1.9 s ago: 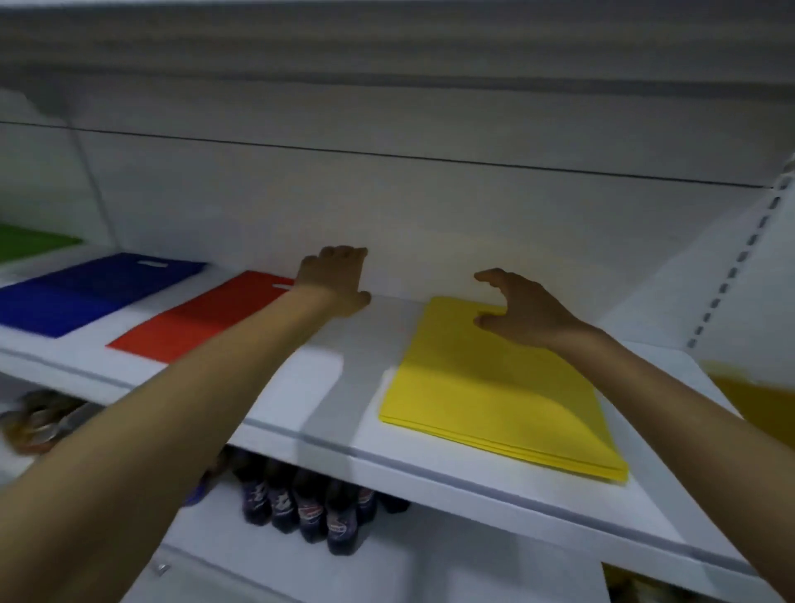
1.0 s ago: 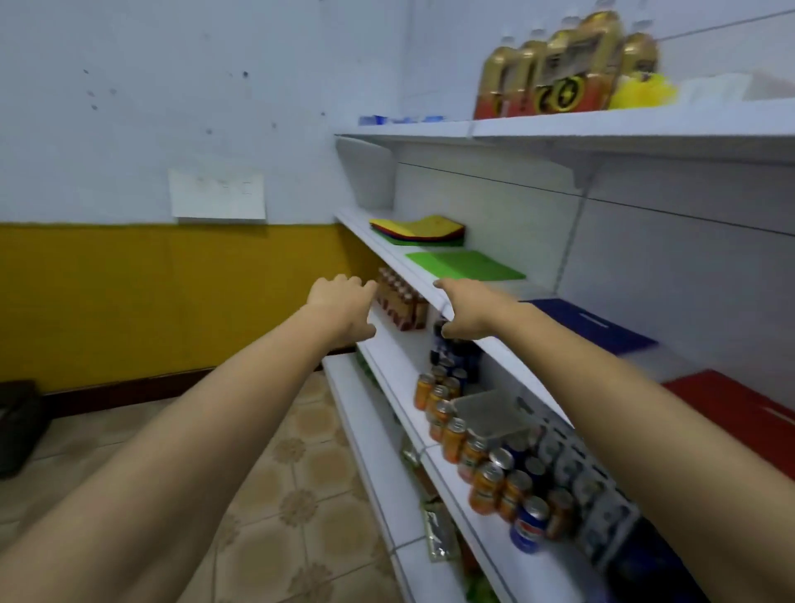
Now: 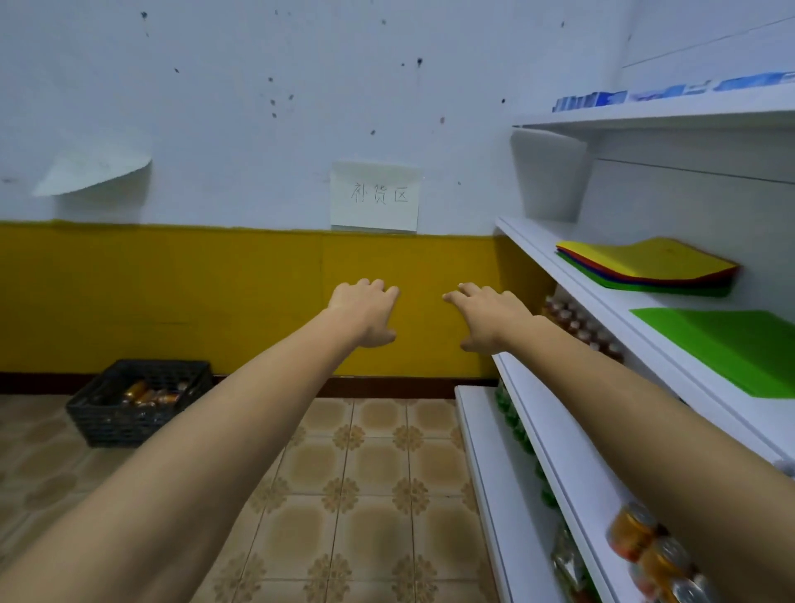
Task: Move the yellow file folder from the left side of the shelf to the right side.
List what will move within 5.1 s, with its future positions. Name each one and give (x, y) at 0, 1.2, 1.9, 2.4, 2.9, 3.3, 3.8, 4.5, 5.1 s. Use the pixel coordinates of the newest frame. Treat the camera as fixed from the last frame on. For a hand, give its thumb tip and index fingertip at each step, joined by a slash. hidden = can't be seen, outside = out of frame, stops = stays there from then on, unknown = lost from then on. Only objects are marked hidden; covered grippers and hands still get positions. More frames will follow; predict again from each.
yellow flat bag with cut-out handle: (648, 259) (648, 259) (648, 259) (637, 271) (648, 278) (657, 260) (665, 251) (701, 415) outside
left hand: (400, 327)/(397, 283) (524, 255)/(532, 239) (588, 240)/(594, 236) (624, 245)/(632, 242) (633, 251)/(633, 251) (630, 248)/(631, 251) (642, 220)/(639, 221) (724, 347)/(709, 343) outside
right hand: (460, 339)/(444, 288) (594, 268)/(615, 247) (666, 269)/(681, 273) (665, 268)/(675, 282) (683, 272)/(697, 276) (683, 250)/(684, 248) (706, 251)/(709, 253) (720, 501)/(724, 503) outside

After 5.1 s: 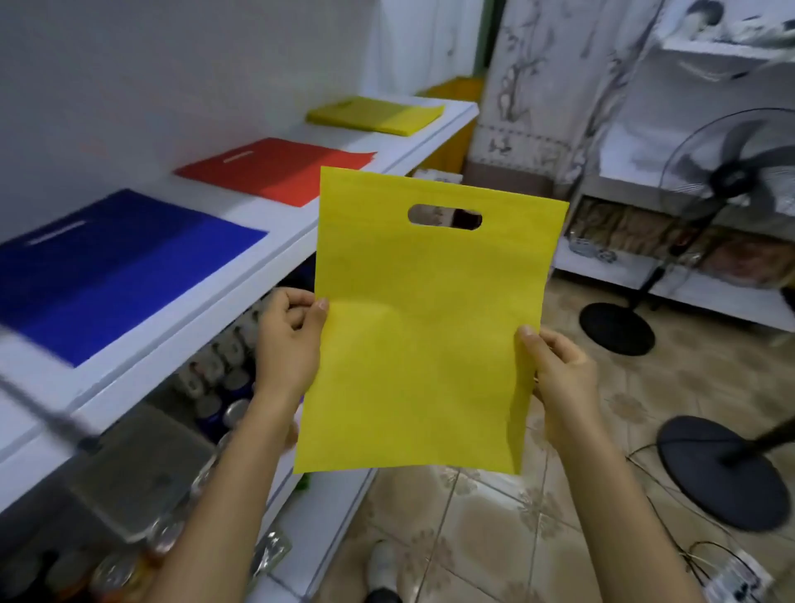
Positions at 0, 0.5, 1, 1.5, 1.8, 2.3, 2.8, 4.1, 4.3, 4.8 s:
yellow flat bag with cut-out handle: (425, 323) (493, 211) (502, 166) (522, 122) (493, 106) (429, 82) (408, 100) (415, 94) (425, 88) (425, 88)
left hand: (324, 295)/(320, 305) (424, 208)/(432, 210) (455, 172)/(462, 178) (484, 133)/(488, 140) (461, 115)/(468, 121) (403, 88)/(404, 87) (379, 117)/(355, 116) (383, 121)/(366, 123) (387, 109)/(365, 110) (425, 137)/(409, 117)
right hand: (522, 327)/(515, 333) (567, 219)/(560, 221) (554, 189)/(550, 195) (562, 147)/(560, 147) (528, 131)/(525, 125) (447, 87)/(441, 81) (414, 99)/(408, 99) (421, 100)/(407, 108) (423, 93)/(409, 97) (421, 100)/(400, 81)

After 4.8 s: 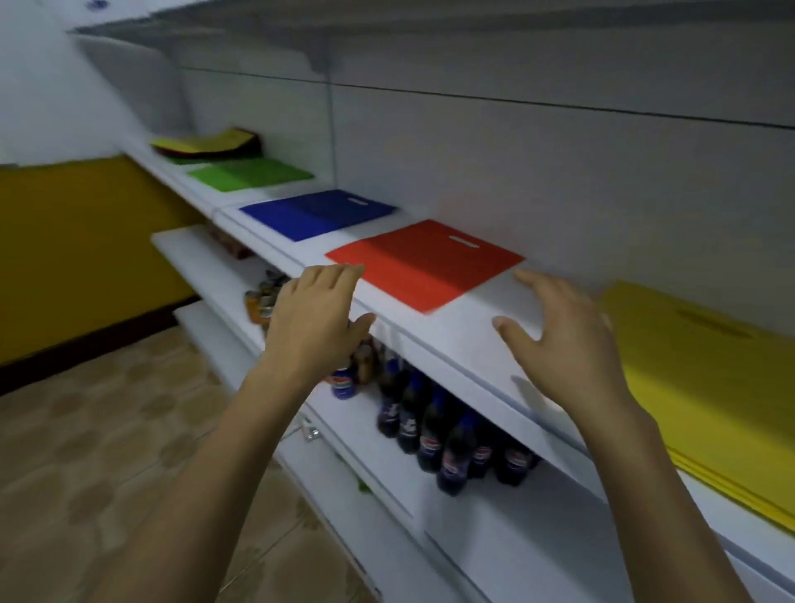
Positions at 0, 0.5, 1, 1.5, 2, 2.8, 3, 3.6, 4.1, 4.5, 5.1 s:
yellow flat bag with cut-out handle: (205, 142) (205, 142) (205, 142) (205, 142) (205, 142) (205, 142) (205, 142) (217, 155) (212, 143) (214, 144) (187, 160)
left hand: (371, 315)/(358, 266) (55, 293)/(7, 228) outside outside (16, 205)/(6, 187) (105, 140)/(110, 132) (142, 136)/(145, 130) (206, 139)/(212, 138) (206, 125)/(213, 123) (210, 121)/(213, 123) (211, 128)/(216, 135)
right hand: (498, 316)/(515, 269) (133, 268)/(131, 214) outside (35, 232)/(38, 213) (72, 197)/(74, 179) (157, 135)/(172, 132) (200, 139)/(214, 139) (235, 151)/(232, 154) (222, 123)/(219, 119) (222, 143)/(232, 151) (177, 163)/(183, 171)

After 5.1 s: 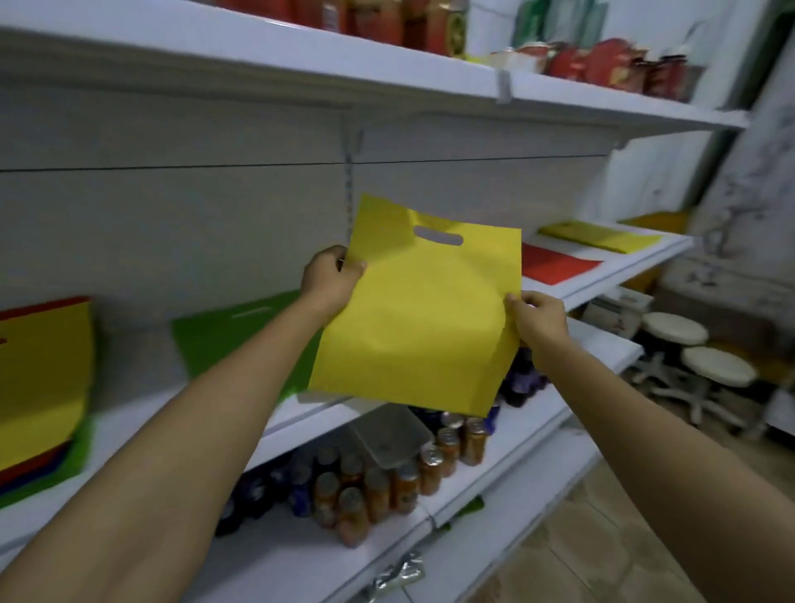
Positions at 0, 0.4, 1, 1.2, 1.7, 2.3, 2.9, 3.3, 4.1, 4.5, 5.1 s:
yellow flat bag with cut-out handle: (429, 311) (628, 321) (727, 316) (713, 293) (712, 280) (754, 259) (707, 240) (646, 224) (606, 240) (607, 239) (621, 231)
left hand: (363, 260)/(360, 269) (564, 265)/(559, 271) (659, 290)/(647, 303) (653, 275)/(647, 288) (654, 268)/(654, 276) (703, 254)/(706, 253) (674, 233)/(677, 234) (619, 218)/(621, 217) (584, 233)/(569, 230) (588, 231)/(575, 229) (614, 228)/(588, 225)
right hand: (510, 293)/(502, 303) (720, 308)/(707, 322) outside (785, 310)/(777, 319) (788, 297)/(779, 300) outside (746, 246)/(741, 245) (675, 221)/(673, 216) (626, 229)/(622, 228) (622, 231)/(617, 232) (644, 224)/(628, 223)

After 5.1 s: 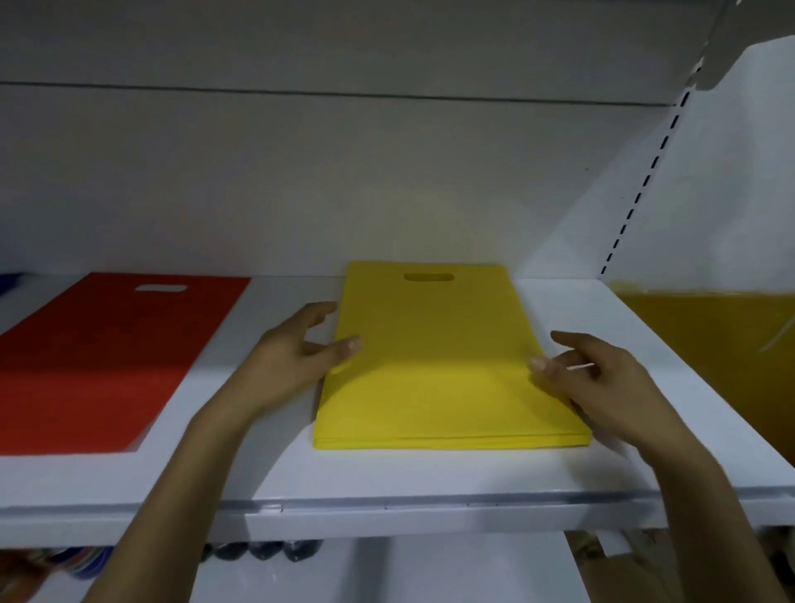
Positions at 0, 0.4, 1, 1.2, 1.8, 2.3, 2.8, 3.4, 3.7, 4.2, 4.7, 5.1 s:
left hand: (356, 341)/(342, 301) (381, 457)/(354, 357) (390, 460)/(354, 370) (391, 457)/(354, 372) (327, 412)/(277, 338) outside unknown
right hand: (533, 362)/(544, 332) (519, 455)/(531, 375) (533, 463)/(531, 387) (541, 454)/(531, 390) (460, 369)/(472, 294) outside unknown

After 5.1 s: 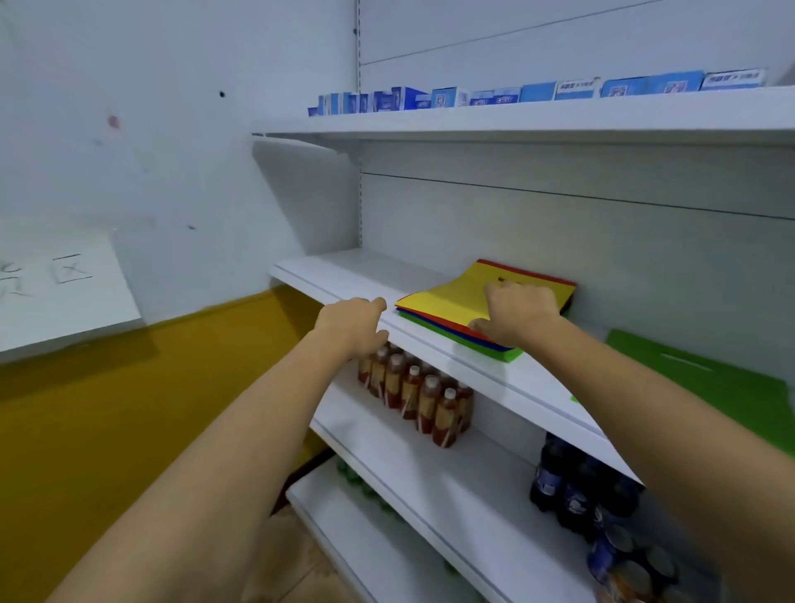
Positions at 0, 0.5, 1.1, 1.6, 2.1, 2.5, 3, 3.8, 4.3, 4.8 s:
yellow flat bag with cut-out handle: (478, 296) (478, 296) (490, 307) (508, 314) (517, 290) (536, 282) (637, 329) outside hidden hidden
left hand: (385, 323)/(380, 300) (425, 294)/(426, 289) (446, 282)/(444, 274) (456, 282)/(456, 279) (479, 265)/(477, 267) (496, 257)/(499, 257) (586, 279)/(591, 280) outside unknown
right hand: (469, 316)/(491, 297) (540, 309)/(562, 309) (522, 313)/(552, 324) (557, 313)/(562, 312) (566, 279)/(565, 274) (590, 292)/(601, 298) (736, 349)/(734, 348) unknown

